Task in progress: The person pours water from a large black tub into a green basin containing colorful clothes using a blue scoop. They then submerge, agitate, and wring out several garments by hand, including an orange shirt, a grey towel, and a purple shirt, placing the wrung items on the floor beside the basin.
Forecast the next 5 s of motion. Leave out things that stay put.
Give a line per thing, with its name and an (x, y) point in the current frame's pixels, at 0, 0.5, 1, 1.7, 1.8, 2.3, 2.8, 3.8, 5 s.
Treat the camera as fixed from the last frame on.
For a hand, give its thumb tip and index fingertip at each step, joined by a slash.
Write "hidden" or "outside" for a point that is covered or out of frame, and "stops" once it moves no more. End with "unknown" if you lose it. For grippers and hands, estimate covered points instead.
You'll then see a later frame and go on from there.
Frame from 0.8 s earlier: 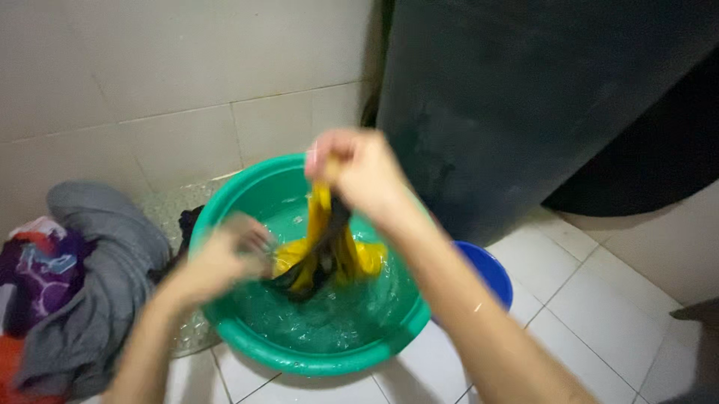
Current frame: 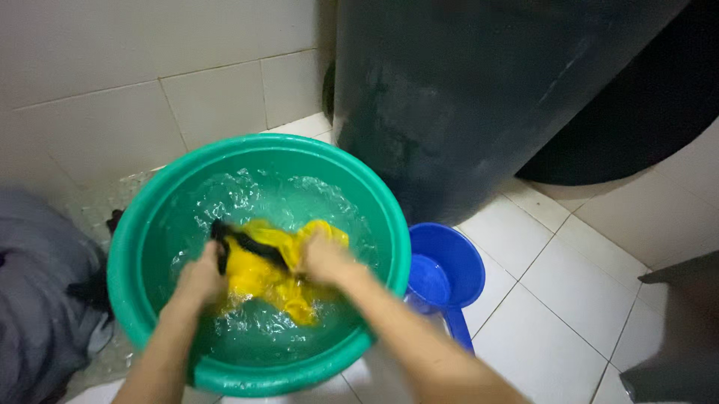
yellow garment with black waistband: (273, 267) (246, 228) (261, 142) (203, 147) (217, 182) (273, 199) (218, 244) (233, 291) outside
left hand: (219, 269)/(210, 241) (102, 120)/(105, 128) (231, 64)/(225, 46) (31, 115)/outside (54, 258)/(32, 205) (168, 236)/(204, 289) (138, 224)/(168, 209) (235, 231)/(250, 228) outside
right hand: (308, 270)/(313, 258) (303, 145)/(328, 157) outside (296, 171)/(293, 160) (301, 146)/(298, 118) (258, 130)/(217, 121) (282, 237)/(285, 224) (191, 328)/(173, 281) outside/(81, 133)

